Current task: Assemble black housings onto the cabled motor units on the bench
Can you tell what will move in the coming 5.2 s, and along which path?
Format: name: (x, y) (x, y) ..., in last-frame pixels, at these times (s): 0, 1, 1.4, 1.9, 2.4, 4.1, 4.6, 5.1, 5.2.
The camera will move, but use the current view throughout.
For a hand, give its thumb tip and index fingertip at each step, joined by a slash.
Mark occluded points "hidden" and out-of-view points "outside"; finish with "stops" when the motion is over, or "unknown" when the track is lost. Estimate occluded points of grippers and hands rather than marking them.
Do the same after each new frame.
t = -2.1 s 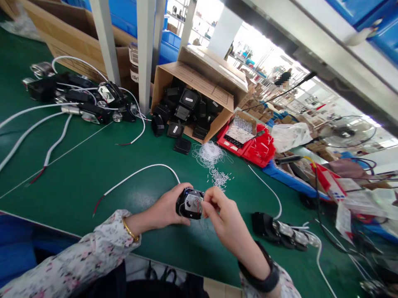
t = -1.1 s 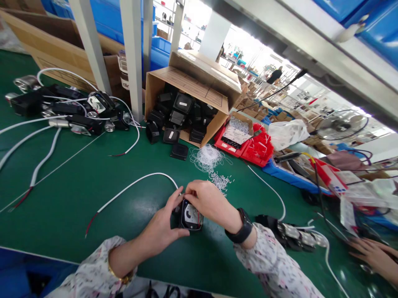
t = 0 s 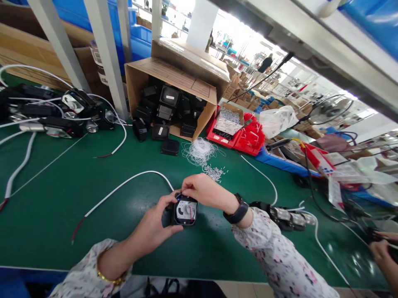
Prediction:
motor unit with metal valve and white cable: (184, 211) (185, 210) (186, 211) (187, 210) (186, 214) (190, 204) (184, 207) (178, 209) (182, 207)
left hand: (178, 225)/(177, 203) (178, 222)/(181, 194) (177, 222)/(176, 207) (179, 223)/(180, 198) (188, 195)/(186, 197) unknown
right hand: (185, 192)/(185, 196) (194, 195)/(190, 198) (198, 205)/(191, 194) (198, 196)/(192, 195) (196, 200)/(192, 197) (197, 201)/(202, 203) unknown

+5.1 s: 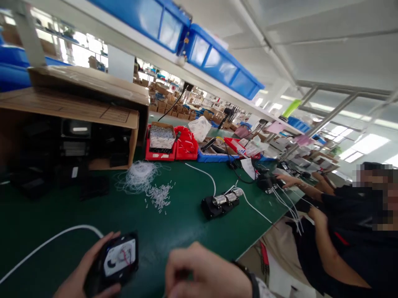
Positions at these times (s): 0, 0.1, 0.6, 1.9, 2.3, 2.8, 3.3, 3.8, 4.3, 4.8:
thin clear gasket ring: hidden (174, 271) (182, 248) outside (102, 276) (114, 259) hidden hidden hidden hidden
left hand: (112, 270)/(110, 232) (114, 275)/(112, 234) (116, 277)/(113, 233) (118, 288)/(111, 237) (115, 289)/(111, 236) (115, 288)/(112, 233) (112, 287)/(104, 244) (108, 290)/(104, 245) (110, 284)/(110, 240) (111, 284)/(110, 247)
right hand: (170, 279)/(172, 280) (179, 249)/(180, 248) (190, 227)/(190, 224) (108, 281)/(108, 286) (121, 251)/(124, 254) (122, 234)/(119, 237) (109, 237)/(109, 241) (108, 235)/(110, 240) (120, 231)/(122, 237) (130, 235)/(128, 243)

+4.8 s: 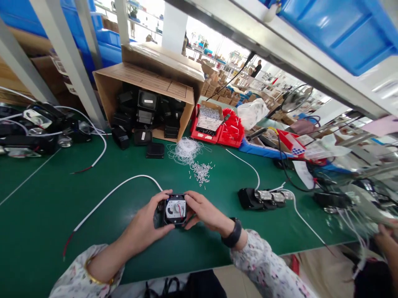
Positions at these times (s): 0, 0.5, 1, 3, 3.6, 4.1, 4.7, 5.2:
motor unit with metal valve and white cable: (175, 210) (175, 208) (175, 207) (172, 206) (166, 208) (164, 218) (165, 220) (184, 223)
black square housing cover: (155, 151) (155, 151) (155, 151) hidden (178, 204) (166, 215) (165, 237) (181, 238)
left hand: (168, 225)/(169, 199) (169, 194)/(173, 192) (165, 218)/(171, 187) (171, 226)/(166, 188) (175, 224)/(165, 184) (160, 216)/(165, 190) (163, 242)/(157, 208) (173, 243)/(179, 206)
right hand: (183, 197)/(180, 202) (188, 202)/(186, 194) (184, 218)/(187, 192) unknown

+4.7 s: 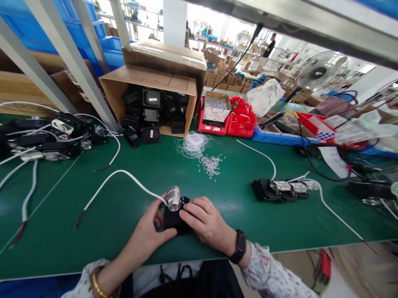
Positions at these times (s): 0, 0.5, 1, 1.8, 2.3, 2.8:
motor unit with metal valve and white cable: (175, 210) (194, 214) stops
black square housing cover: (177, 226) (194, 227) hidden hidden hidden hidden
left hand: (174, 230)/(167, 200) (185, 232)/(188, 198) (195, 173)/(200, 172) (179, 189)/(180, 188) (184, 203)/(189, 203) (186, 177)/(191, 177)
right hand: (191, 223)/(178, 217) (218, 183)/(221, 184) (220, 186)/(218, 188) (207, 200)/(205, 202) (218, 181)/(214, 180) (212, 178)/(209, 181)

